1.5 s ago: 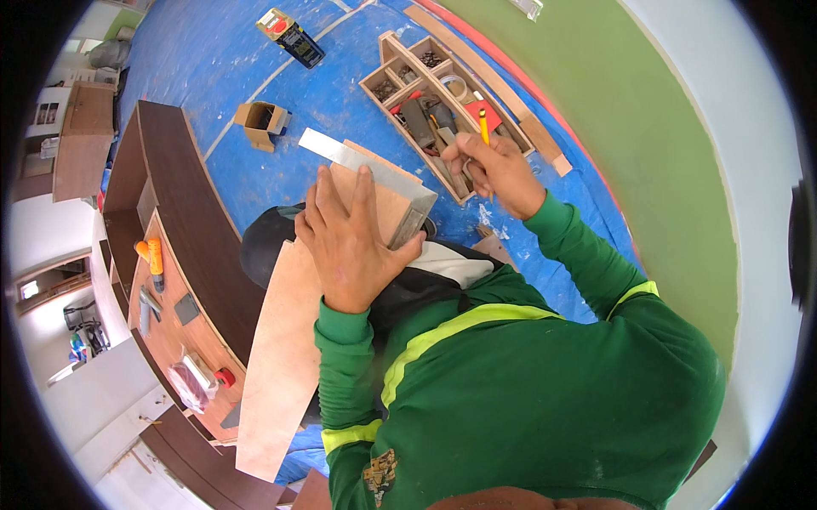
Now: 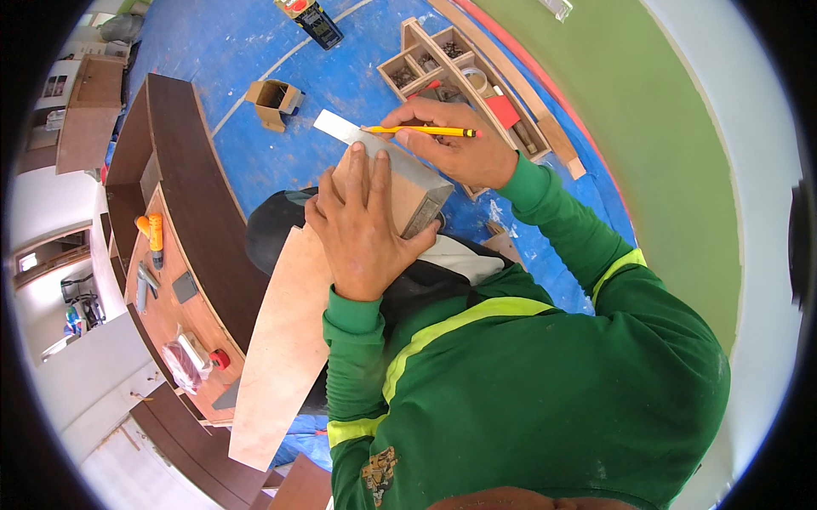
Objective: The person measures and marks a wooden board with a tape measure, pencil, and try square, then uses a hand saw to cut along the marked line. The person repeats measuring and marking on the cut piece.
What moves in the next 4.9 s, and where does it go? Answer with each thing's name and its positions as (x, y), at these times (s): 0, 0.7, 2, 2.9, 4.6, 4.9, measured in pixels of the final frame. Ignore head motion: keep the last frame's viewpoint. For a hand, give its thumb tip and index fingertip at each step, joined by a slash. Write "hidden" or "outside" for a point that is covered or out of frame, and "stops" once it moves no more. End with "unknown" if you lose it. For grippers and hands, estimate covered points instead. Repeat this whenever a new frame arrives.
long plywood board: (306, 291) (303, 290) (307, 289) (320, 298) (243, 458) (225, 425)
yellow pencil: (421, 130) (422, 131) (453, 167) (522, 126) hidden hidden
hand saw with wooden handle: (227, 397) (227, 397) (227, 397) (227, 397) hidden (122, 292)
left hand: (425, 225)/(381, 154) (423, 229)/(393, 160) (431, 233)/(381, 164) (300, 327)/(268, 345) (318, 502)/outside (271, 475)/(267, 486)
right hand: (400, 140)/(389, 130) (400, 139)/(390, 131) (427, 184)/(426, 181) (519, 139)/(512, 122) (222, 389)/(221, 385) (177, 266)/(178, 262)

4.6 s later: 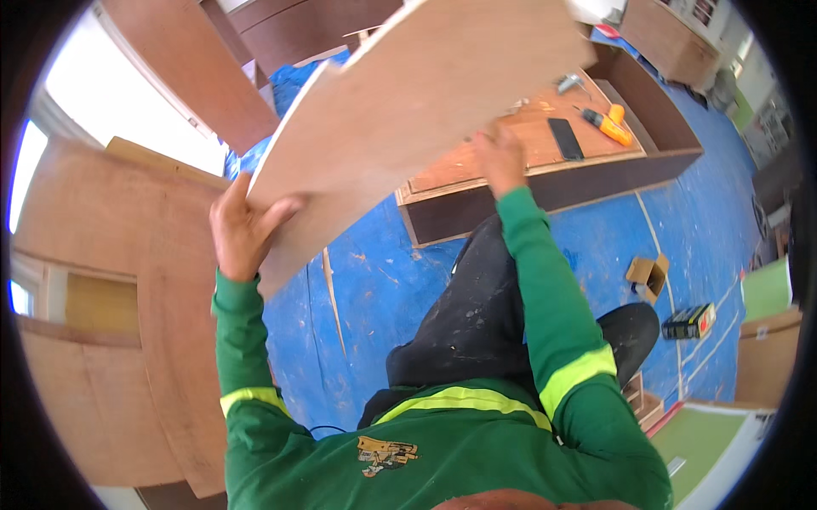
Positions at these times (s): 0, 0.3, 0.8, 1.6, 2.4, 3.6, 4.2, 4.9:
long plywood board: (383, 115) (443, 120) (463, 145) (429, 135) (385, 141) (405, 141) (393, 136) (397, 136)
hand saw with wooden handle: hidden (680, 170) (722, 294) (653, 276) (586, 235) (610, 235) (605, 240) (604, 262)
left hand: (284, 204)/(258, 184) (357, 156)/(327, 129) (453, 153)/(426, 130) (418, 137)/(393, 118) (477, 130)/(473, 106) (540, 134)/(528, 125) (534, 120)/(518, 117) (535, 122)/(519, 118)
right hand: (473, 134)/(474, 132) (667, 248)/(664, 244) (690, 324)/(687, 322) (623, 344)/(621, 334) (569, 299)/(571, 315) (594, 292)/(599, 294) (587, 297)/(602, 280) (586, 330)/(605, 307)

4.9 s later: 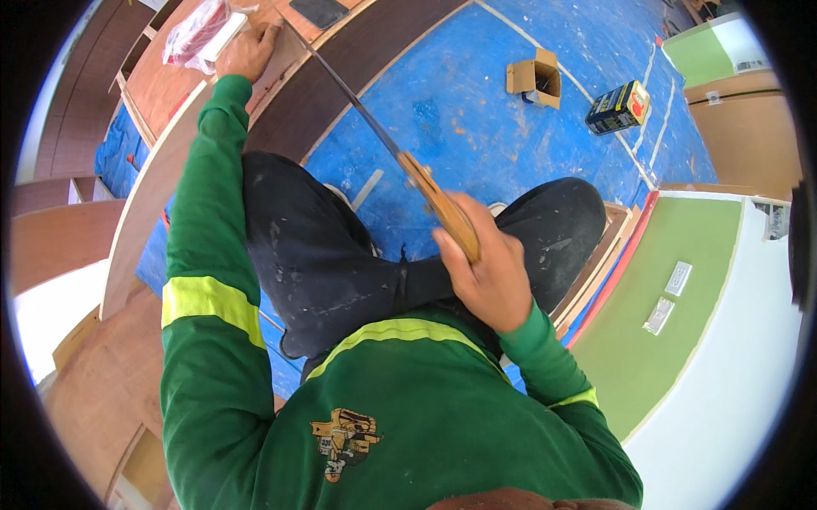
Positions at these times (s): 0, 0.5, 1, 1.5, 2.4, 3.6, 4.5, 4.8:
hand saw with wooden handle: (389, 145) (389, 134) (313, 41) (364, 95) (387, 125) (385, 138) (307, 32) (360, 102)
left hand: (278, 25)/(270, 30) (280, 25)/(271, 29) (289, 35)/(273, 28) (293, 45)/(271, 28) stops
right hand: (433, 234)/(446, 190) (429, 215)/(440, 176) (341, 89)/(357, 70) (421, 173)/(421, 133) (437, 195)/(438, 149) (431, 213)/(435, 165) (349, 90)/(357, 67) (420, 180)/(420, 139)

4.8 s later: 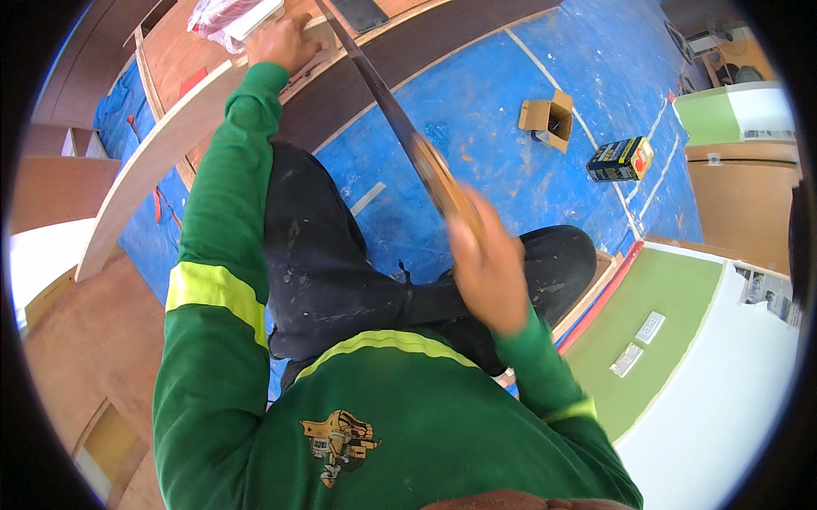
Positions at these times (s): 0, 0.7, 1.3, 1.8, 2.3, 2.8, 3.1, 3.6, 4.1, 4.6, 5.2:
hand saw with wooden handle: (402, 126) (360, 31) (358, 29) (372, 72) (417, 162) (435, 180) (353, 16) (363, 48) (416, 154) (437, 179) (344, 28)
left hand: (326, 41)/(309, 17) (331, 39)/(316, 14) (332, 36)/(317, 13) (329, 41)/(316, 18) (328, 41)/(310, 17) (332, 41)/(312, 18) (336, 39)/(321, 14) (333, 40)/(317, 15) (327, 42)/(312, 18) (330, 42)/(313, 18) (318, 29)/outside
right hand: (445, 217)/(451, 176) (389, 103)/(399, 83) (387, 104)/(397, 82) (420, 159)/(425, 127) (450, 243)/(462, 199) (466, 269)/(476, 224) (379, 77)/(390, 59) (404, 129)/(412, 103) (457, 237)/(463, 197) (471, 263)/(478, 220) (356, 65)/(371, 59)

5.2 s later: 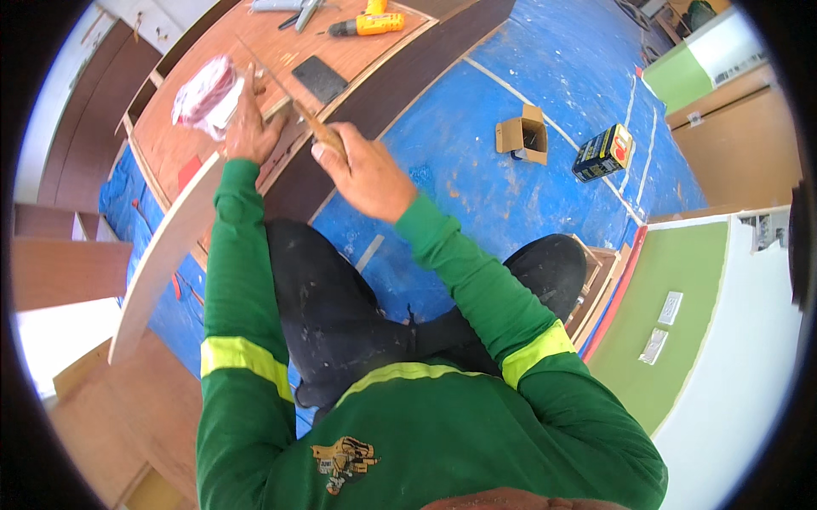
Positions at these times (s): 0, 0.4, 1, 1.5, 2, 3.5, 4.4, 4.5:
long plywood board: (176, 227) (180, 218) (188, 198) (204, 174) (179, 219) (176, 221) (178, 225) (174, 232)
hand saw with wooden handle: (301, 112) (303, 111) (303, 111) (303, 111) (294, 98) (311, 111) (406, 226) (380, 206)
black smartphone: (319, 79) (322, 74) (346, 52) (355, 58) stops
left hand: (283, 110)/(261, 65) (278, 122)/(273, 67) (278, 123)/(274, 67) (273, 133)/(262, 78) (281, 120)/(264, 80) (296, 116)/(284, 90) (290, 124)/(281, 99) (290, 124)/(281, 99)
right hand: (319, 145)/(332, 133) (330, 97)/(358, 69) (350, 78)/(375, 36) (469, 70)/(468, 85) (315, 139)/(332, 99) (343, 159)/(337, 120) (447, 291)/(438, 245) (424, 265)/(415, 216)

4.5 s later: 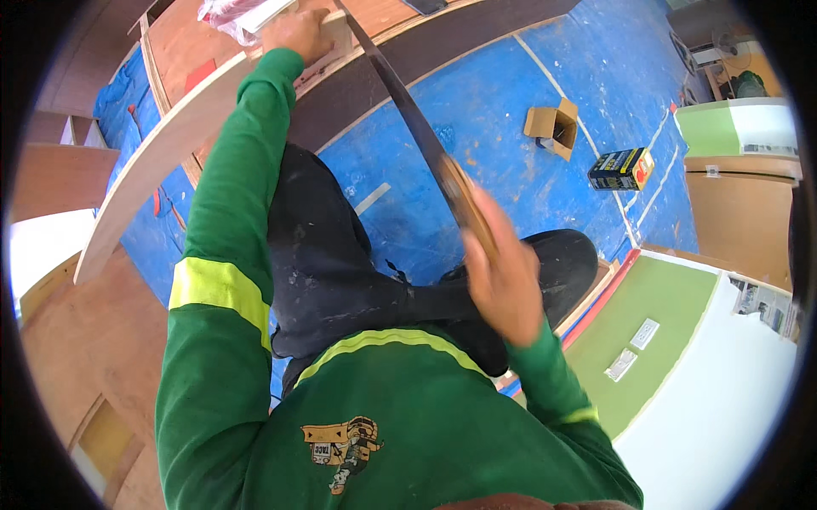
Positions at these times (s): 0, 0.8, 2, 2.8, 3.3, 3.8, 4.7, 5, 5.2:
hand saw with wooden handle: (428, 143) (371, 19) (375, 32) (440, 155) (391, 66) (367, 23) (453, 175) (376, 31) (412, 108)
right hand: (457, 218)/(465, 163) (392, 82)/(400, 40) (404, 105)/(407, 62) (471, 234)/(476, 183) (423, 143)/(428, 92) (395, 94)/(402, 49) (477, 258)/(488, 204) (397, 96)/(403, 55) (444, 186)/(451, 134)

